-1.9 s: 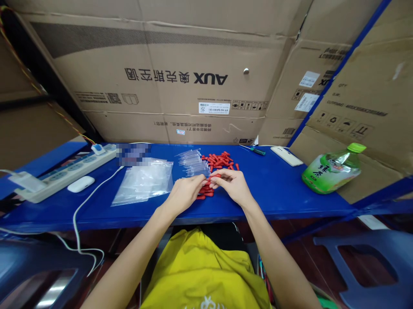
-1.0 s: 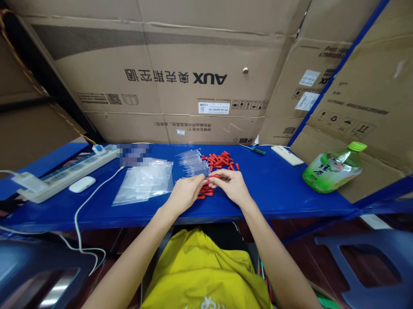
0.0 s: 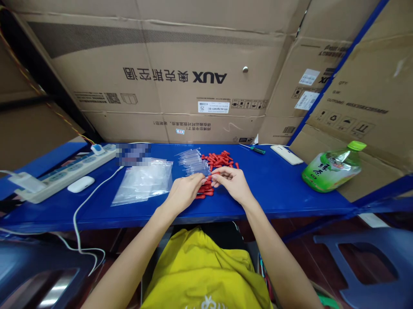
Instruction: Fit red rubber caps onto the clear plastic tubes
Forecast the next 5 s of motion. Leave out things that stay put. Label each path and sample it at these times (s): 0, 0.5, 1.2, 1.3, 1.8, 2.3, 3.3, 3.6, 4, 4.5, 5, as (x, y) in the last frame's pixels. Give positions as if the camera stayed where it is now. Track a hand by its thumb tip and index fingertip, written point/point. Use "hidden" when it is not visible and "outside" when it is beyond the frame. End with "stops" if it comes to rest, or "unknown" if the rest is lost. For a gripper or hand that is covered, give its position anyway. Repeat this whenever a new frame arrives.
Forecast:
left hand: (204, 180)/(201, 187) (205, 181)/(201, 188) (204, 181)/(203, 187) (204, 181)/(202, 187) (206, 180)/(205, 183) (204, 179)/(205, 181) (204, 183)/(204, 188) (205, 183)/(204, 188) (203, 178)/(206, 178) (203, 180)/(203, 185) (205, 182)/(202, 189)

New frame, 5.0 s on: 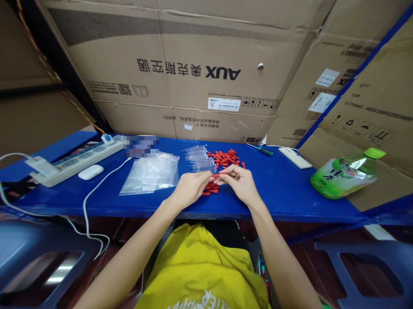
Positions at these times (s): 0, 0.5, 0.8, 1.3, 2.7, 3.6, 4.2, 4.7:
left hand: (211, 178)/(208, 185) (212, 179)/(208, 186) (211, 177)/(210, 182) (211, 176)/(212, 177) (213, 180)/(210, 185) (213, 180)/(209, 187) (210, 177)/(212, 179) (211, 178)/(212, 182)
right hand: (220, 176)/(221, 176) (218, 176)/(220, 176) (218, 175)/(219, 174) (220, 173)/(220, 170) (218, 175)/(219, 177) (217, 179)/(219, 178) (224, 169)/(224, 167) (223, 173)/(225, 174)

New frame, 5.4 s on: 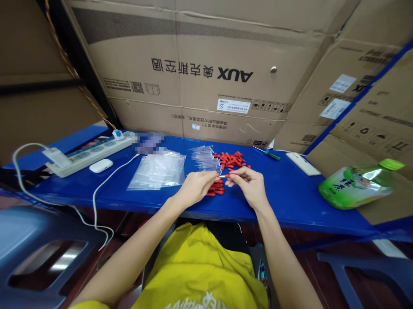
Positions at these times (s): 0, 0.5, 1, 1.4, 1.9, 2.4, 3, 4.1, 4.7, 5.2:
left hand: (218, 179)/(217, 184) (218, 176)/(219, 177) (217, 177)/(218, 178) (218, 177)/(217, 180) (218, 178)/(218, 181) (218, 178)/(218, 182) (218, 178)/(217, 183) (198, 159)/(197, 144) (205, 165)/(209, 157) (210, 176)/(218, 171)
right hand: (229, 175)/(231, 175) (232, 172)/(232, 169) (229, 175)/(230, 175) (228, 175)/(229, 176) (228, 175)/(230, 176) (228, 175)/(230, 176) (227, 175)/(228, 175) (226, 172)/(222, 171) (225, 175)/(224, 176) (224, 173)/(221, 172)

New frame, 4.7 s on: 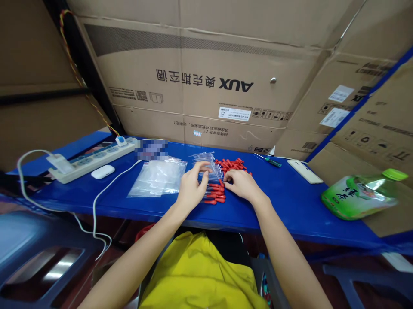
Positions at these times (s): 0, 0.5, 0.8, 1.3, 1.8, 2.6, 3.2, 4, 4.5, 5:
red rubber cap: hidden hidden hidden hidden (248, 179) (254, 178) (230, 176) (225, 179) stops
left hand: (207, 172)/(210, 165) (211, 184)/(219, 178) (216, 181)/(219, 176) (216, 179)/(217, 182) (219, 181)/(218, 184) (218, 180)/(218, 184) (218, 181)/(216, 185) (217, 180)/(215, 187) (217, 182)/(214, 188) (217, 183)/(214, 188)
right hand: (226, 183)/(225, 184) (225, 181)/(222, 180) (227, 176)/(226, 175) (232, 179)/(233, 173) (245, 182)/(245, 177) (249, 178)/(248, 178) (229, 178)/(235, 174) (221, 182)/(225, 179) stops

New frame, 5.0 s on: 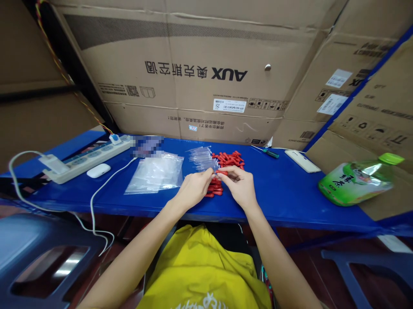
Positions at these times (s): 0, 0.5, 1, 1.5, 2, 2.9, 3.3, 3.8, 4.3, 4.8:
clear plastic tube: (214, 172) (215, 173) (218, 173) (219, 174) (218, 175) stops
right hand: (218, 175)/(218, 171) (218, 175)/(217, 172) (227, 174)/(226, 170) (227, 175)/(227, 173) (225, 176)/(226, 175) (227, 175)/(228, 174) (225, 175)/(227, 175) (227, 176)/(228, 172) (226, 179)/(227, 177) (224, 180)/(226, 173)

